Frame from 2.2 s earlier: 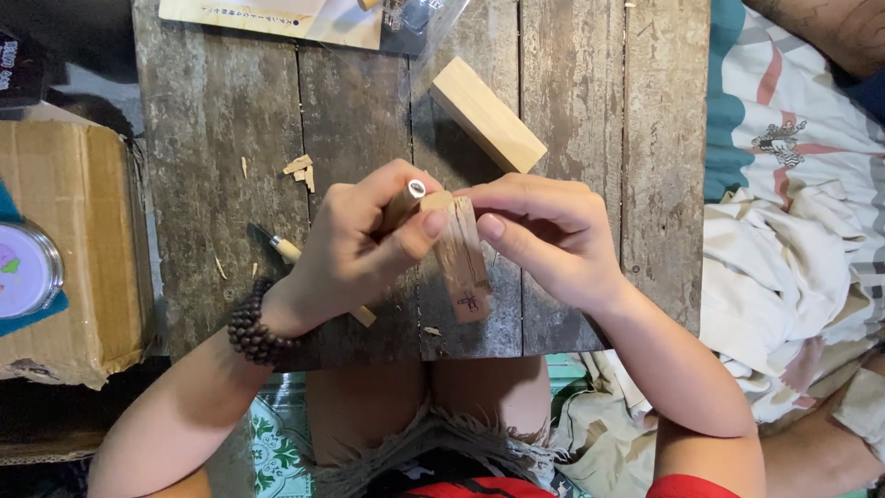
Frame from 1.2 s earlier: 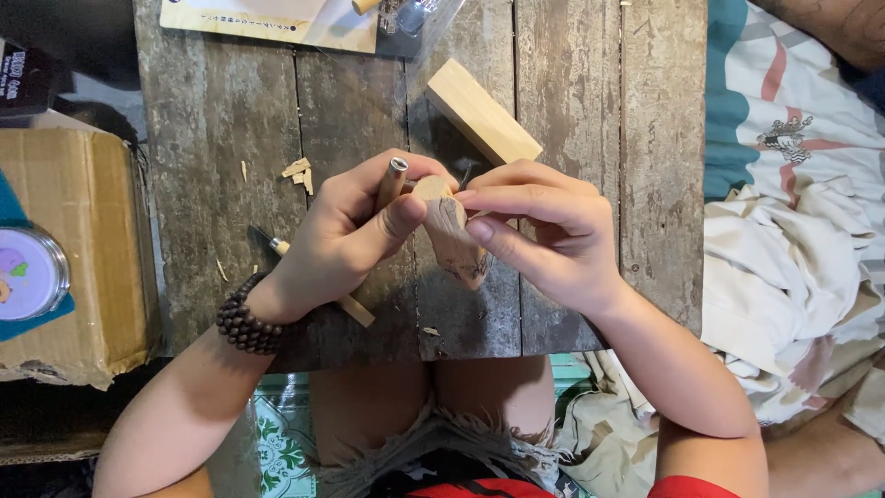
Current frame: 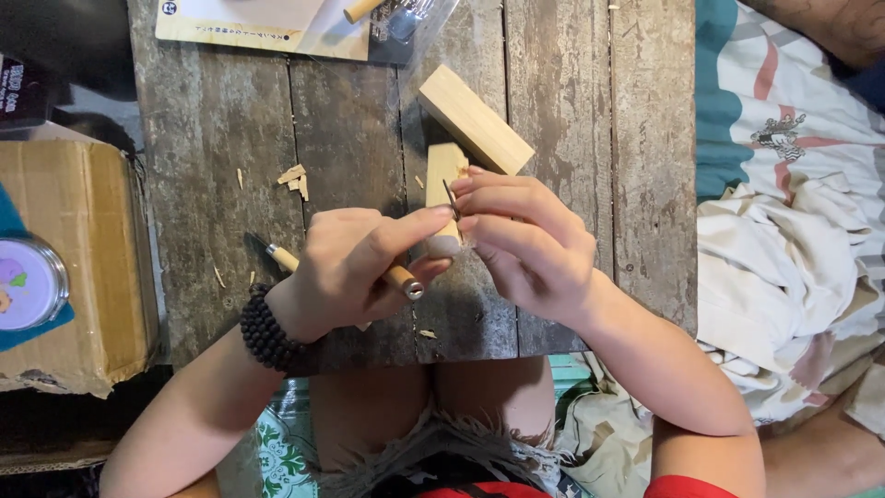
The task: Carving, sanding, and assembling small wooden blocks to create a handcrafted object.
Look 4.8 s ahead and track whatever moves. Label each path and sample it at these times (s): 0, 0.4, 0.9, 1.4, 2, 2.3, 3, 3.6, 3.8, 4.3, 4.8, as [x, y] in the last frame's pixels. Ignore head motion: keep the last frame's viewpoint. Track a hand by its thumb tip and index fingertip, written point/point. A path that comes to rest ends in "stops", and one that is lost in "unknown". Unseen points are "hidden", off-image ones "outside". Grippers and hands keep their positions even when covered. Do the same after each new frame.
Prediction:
partly carved wooden block with markings: [445, 198] [455, 182] [468, 176] [482, 192] [471, 200] [466, 209] [466, 207] [472, 248] [476, 263] [478, 269] [633, 256]
wooden-handled carving chisel: [394, 274] [361, 238] [369, 257] [347, 230] [335, 214] [328, 218] [343, 232] [363, 249] [370, 256] [369, 251] [381, 240]
left hand: [441, 255]/[438, 212] [423, 247]/[429, 206] [412, 253]/[431, 199] [390, 240]/[390, 196] [396, 224]/[384, 194] [402, 218]/[370, 211] [409, 226]/[393, 234] [444, 250]/[440, 246] [450, 260]/[442, 265] [464, 268]/[439, 263] [381, 261]/[390, 257]
right hand: [469, 234]/[467, 225] [463, 250]/[461, 239] [456, 230]/[454, 233] [465, 246]/[449, 279] [446, 252]/[434, 271] [454, 257]/[430, 266] [447, 266]/[437, 264] [464, 248]/[463, 230] [470, 266]/[459, 253] [463, 267]/[464, 251] [609, 255]/[594, 237]

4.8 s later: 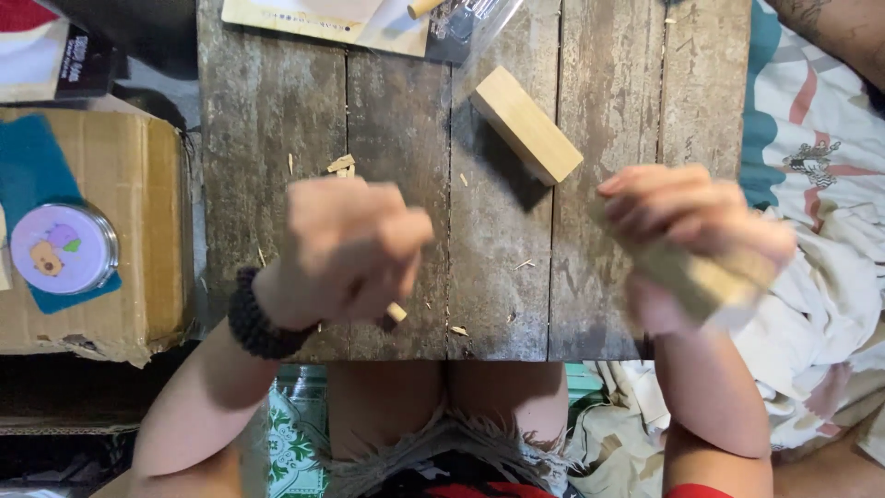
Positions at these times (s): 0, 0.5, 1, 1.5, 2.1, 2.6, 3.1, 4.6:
partly carved wooden block with markings: [680, 266] [630, 184] [598, 199] [585, 210] [582, 237] [655, 189] [644, 181] [577, 196]
wooden-handled carving chisel: [425, 231] [437, 221] [434, 234] [436, 246] [432, 249] [427, 211] [409, 142] [458, 204]
left hand: [431, 251]/[435, 248] [455, 204]/[490, 153] [467, 228]/[471, 215] [475, 250]/[481, 238] [474, 257]/[491, 238] [465, 204]/[459, 200] [452, 195]/[472, 166] [493, 223]/[478, 218]
right hand: [655, 263]/[640, 244] [564, 207]/[575, 178] [546, 210]/[540, 189] [526, 229]/[532, 228] [520, 238]/[528, 230] [617, 173]/[613, 140] [598, 165]/[601, 140] [533, 195]/[578, 171]

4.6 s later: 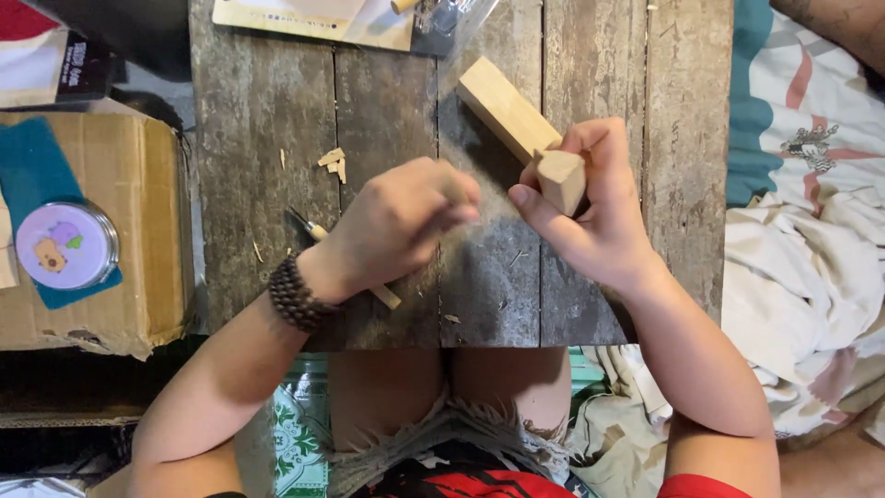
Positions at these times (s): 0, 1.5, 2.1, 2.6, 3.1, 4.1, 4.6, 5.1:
partly carved wooden block with markings: [559, 183] [501, 206] [473, 203] [477, 203] [473, 201] [463, 208] [434, 182] [464, 182]
wooden-handled carving chisel: [442, 194] [369, 198] [414, 119] [439, 145] [438, 150] [459, 207] [296, 149] [384, 174]
left hand: [477, 211]/[463, 207] [425, 173]/[428, 129] [441, 171]/[443, 133] [455, 189]/[457, 159] [457, 197]/[451, 179] [474, 233]/[461, 212] [401, 164]/[331, 137] [453, 189]/[409, 162]
right hand: [516, 183]/[558, 158] [489, 212]/[514, 181] [470, 220]/[471, 175] [474, 226]/[472, 176] [459, 219]/[487, 166] [481, 281]/[468, 179] [440, 241]/[448, 175] [501, 217]/[476, 142]

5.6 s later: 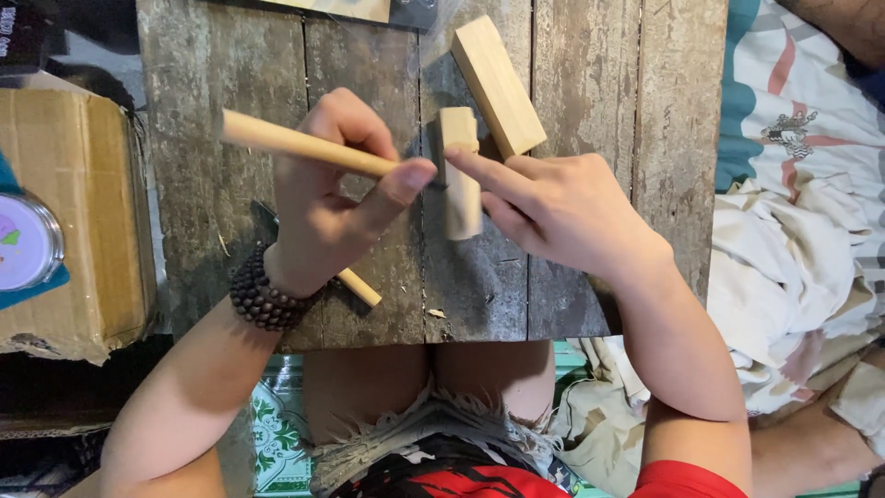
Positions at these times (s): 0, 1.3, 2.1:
partly carved wooden block with markings: [460, 173] [449, 163] [440, 163]
wooden-handled carving chisel: [329, 152] [393, 183] [332, 137]
left hand: [425, 173]/[388, 159] [439, 188]/[410, 177] [410, 163]/[400, 164]
right hand: [496, 191]/[461, 149] [463, 179]/[451, 137] [465, 179]/[454, 139]

